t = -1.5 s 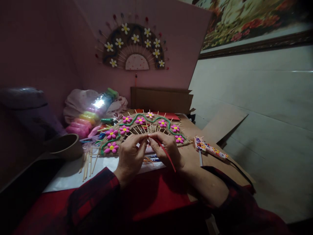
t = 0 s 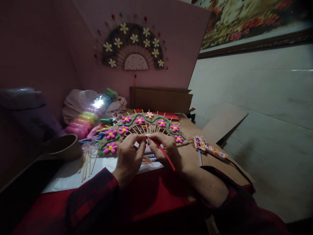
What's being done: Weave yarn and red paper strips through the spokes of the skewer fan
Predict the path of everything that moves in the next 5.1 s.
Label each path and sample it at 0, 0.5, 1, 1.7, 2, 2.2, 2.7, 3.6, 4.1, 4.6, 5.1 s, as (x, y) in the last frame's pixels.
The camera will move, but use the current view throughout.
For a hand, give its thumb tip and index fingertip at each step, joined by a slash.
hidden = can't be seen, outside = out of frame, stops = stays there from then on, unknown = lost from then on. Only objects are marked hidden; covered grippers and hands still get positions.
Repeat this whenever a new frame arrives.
red paper strip: (163, 151) (165, 151) (164, 151) (162, 150) (161, 150) (161, 148) (160, 143) (165, 130) (166, 134) (153, 137) (156, 137)
right hand: (151, 141)/(146, 141) (151, 141)/(146, 140) (151, 141)/(147, 140) (150, 142)/(145, 141) (149, 141)/(145, 141) (150, 140)/(146, 140) (149, 141)/(147, 141) (150, 135)/(150, 143) (151, 136)/(152, 141) (151, 138)/(153, 139) (151, 137)/(150, 138)

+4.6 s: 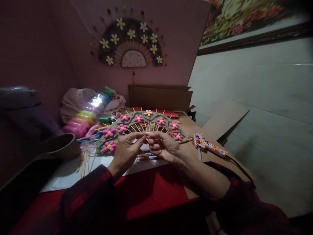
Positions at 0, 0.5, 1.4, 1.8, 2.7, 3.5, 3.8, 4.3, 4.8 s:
red paper strip: (151, 135) (154, 135) (163, 136) (166, 134) (164, 138) (163, 137) (164, 135) (160, 138) (160, 134)
left hand: (148, 137)/(150, 136) (148, 136)/(149, 137) (145, 137)/(149, 136) (147, 136)/(148, 134) (144, 136)/(146, 138) (144, 136)/(146, 138) (144, 136)/(146, 138) (141, 138)/(143, 141) (142, 138)/(145, 140)

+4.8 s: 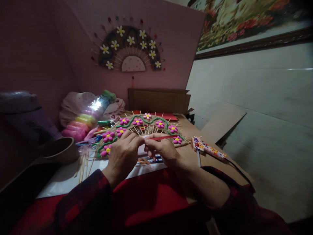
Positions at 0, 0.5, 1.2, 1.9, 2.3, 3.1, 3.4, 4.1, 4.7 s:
red paper strip: (159, 138) (160, 136) (149, 132) (144, 137) (142, 136) (144, 136) (143, 136) (144, 135) (146, 132)

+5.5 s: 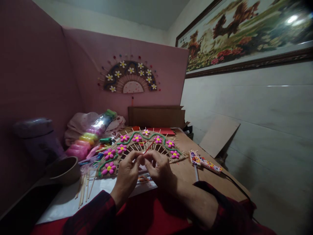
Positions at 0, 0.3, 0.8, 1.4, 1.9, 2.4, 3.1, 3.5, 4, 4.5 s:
red paper strip: (147, 149) (148, 150) (143, 153) (146, 152) (147, 149) (150, 151) (151, 152) (152, 152) (149, 157) (154, 160)

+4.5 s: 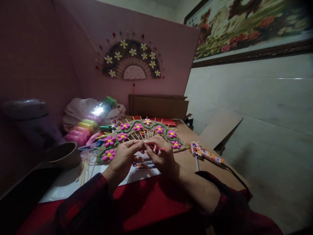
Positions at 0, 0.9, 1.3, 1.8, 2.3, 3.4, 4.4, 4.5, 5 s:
red paper strip: (155, 148) (149, 141) (150, 141) (155, 143) (158, 142) (151, 146) (156, 144) stops
left hand: (145, 142)/(147, 147) (145, 148)/(144, 153) (146, 149)/(144, 154) (145, 151)/(144, 156) (147, 146)/(145, 153) (145, 144)/(145, 150) (146, 149)/(145, 154) stops

